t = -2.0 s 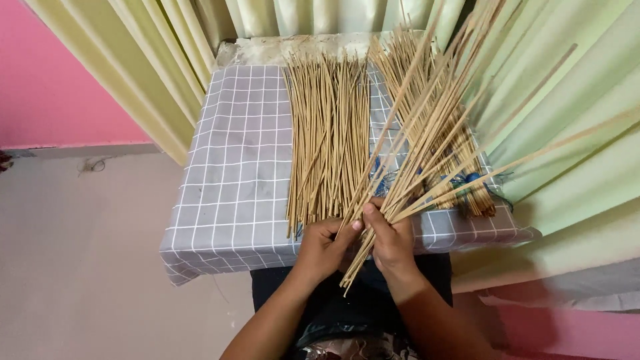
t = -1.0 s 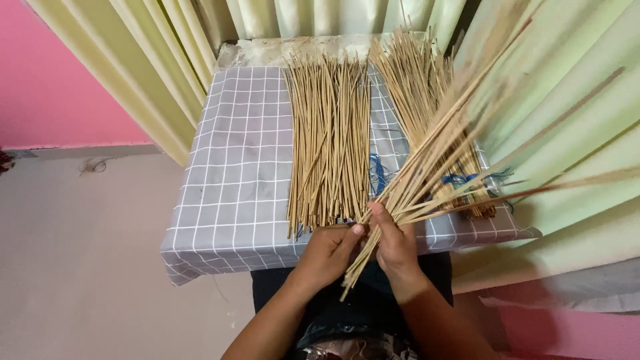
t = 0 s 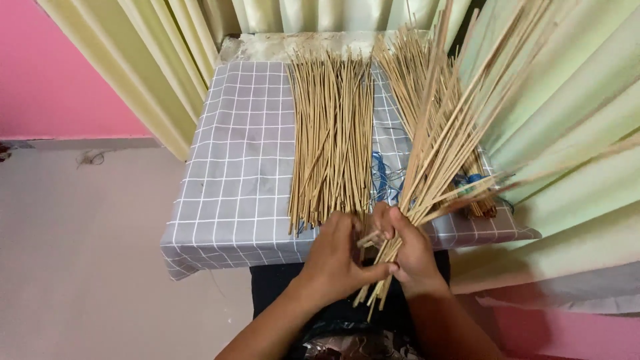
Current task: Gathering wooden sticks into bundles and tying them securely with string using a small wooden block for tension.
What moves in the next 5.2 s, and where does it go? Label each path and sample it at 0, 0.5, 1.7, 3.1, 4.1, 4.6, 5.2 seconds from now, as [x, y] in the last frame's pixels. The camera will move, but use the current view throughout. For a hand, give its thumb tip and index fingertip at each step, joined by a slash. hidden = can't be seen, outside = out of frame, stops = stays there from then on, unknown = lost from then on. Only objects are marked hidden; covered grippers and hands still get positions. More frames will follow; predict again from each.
large bunch of thin wooden sticks: [445, 160] [550, 181] [525, 120] [478, 108] [489, 134] [493, 145] [488, 117]
small bunch of thin wooden sticks: hidden hidden [321, 123] [364, 128] [356, 132] stops
left hand: [388, 269]/[358, 234] [372, 254]/[368, 227] [322, 153]/[312, 158] [360, 194]/[364, 201] [354, 202]/[355, 213] [363, 199]/[363, 213] [367, 204]/[359, 219]
right hand: [397, 210]/[392, 237] [511, 185]/[484, 238] [423, 181]/[412, 208] [366, 181]/[365, 178] [375, 184]/[370, 186] [381, 185]/[380, 175] [371, 183]/[371, 177]

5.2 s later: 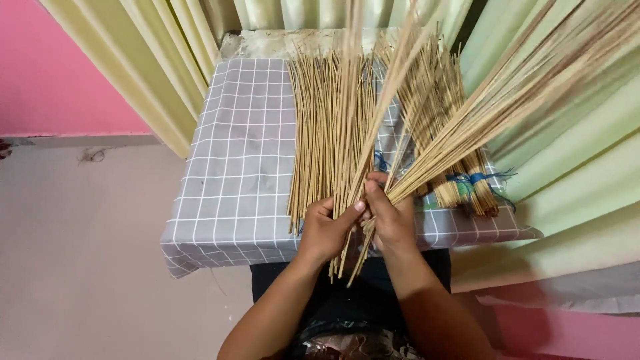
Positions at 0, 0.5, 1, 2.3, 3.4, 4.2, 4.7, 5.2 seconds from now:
large bunch of thin wooden sticks: [490, 115] [482, 121] [488, 121] [489, 115] [571, 151] [495, 104] [546, 113] [529, 121]
small bunch of thin wooden sticks: [360, 130] [352, 130] [359, 130] [366, 129] [251, 109] [284, 120] [236, 99] [248, 104]
left hand: [367, 202]/[358, 217] [361, 202]/[346, 223] [361, 205]/[348, 226] [366, 205]/[353, 232] [281, 183]/[293, 191] [305, 189]/[313, 201] [267, 163]/[283, 176] [274, 177]/[282, 189]
right hand: [371, 182]/[371, 175] [388, 179]/[380, 182] [382, 181]/[371, 194] [381, 179]/[380, 175] [491, 158]/[487, 172] [405, 184]/[402, 212] [460, 163]/[455, 184] [422, 193]/[418, 225]

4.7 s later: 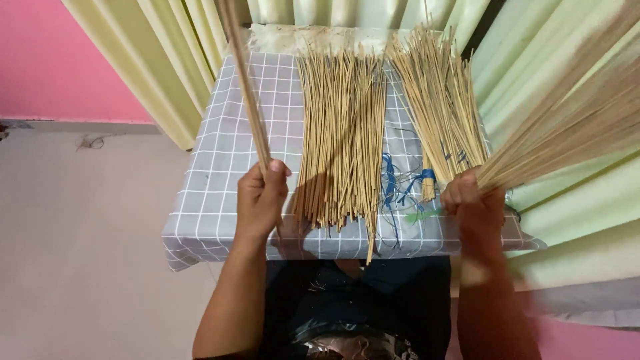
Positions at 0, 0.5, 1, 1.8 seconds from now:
large bunch of thin wooden sticks: [560, 125] [540, 132] [531, 136] [531, 147]
small bunch of thin wooden sticks: [249, 95] [258, 101] [268, 96] [276, 98]
left hand: [277, 161]/[292, 175] [280, 175]/[288, 188] [276, 178]/[286, 182] [280, 177]/[290, 172]
right hand: [470, 170]/[464, 192] [429, 199]/[422, 230] [435, 200]/[427, 228] [434, 204]/[430, 215]

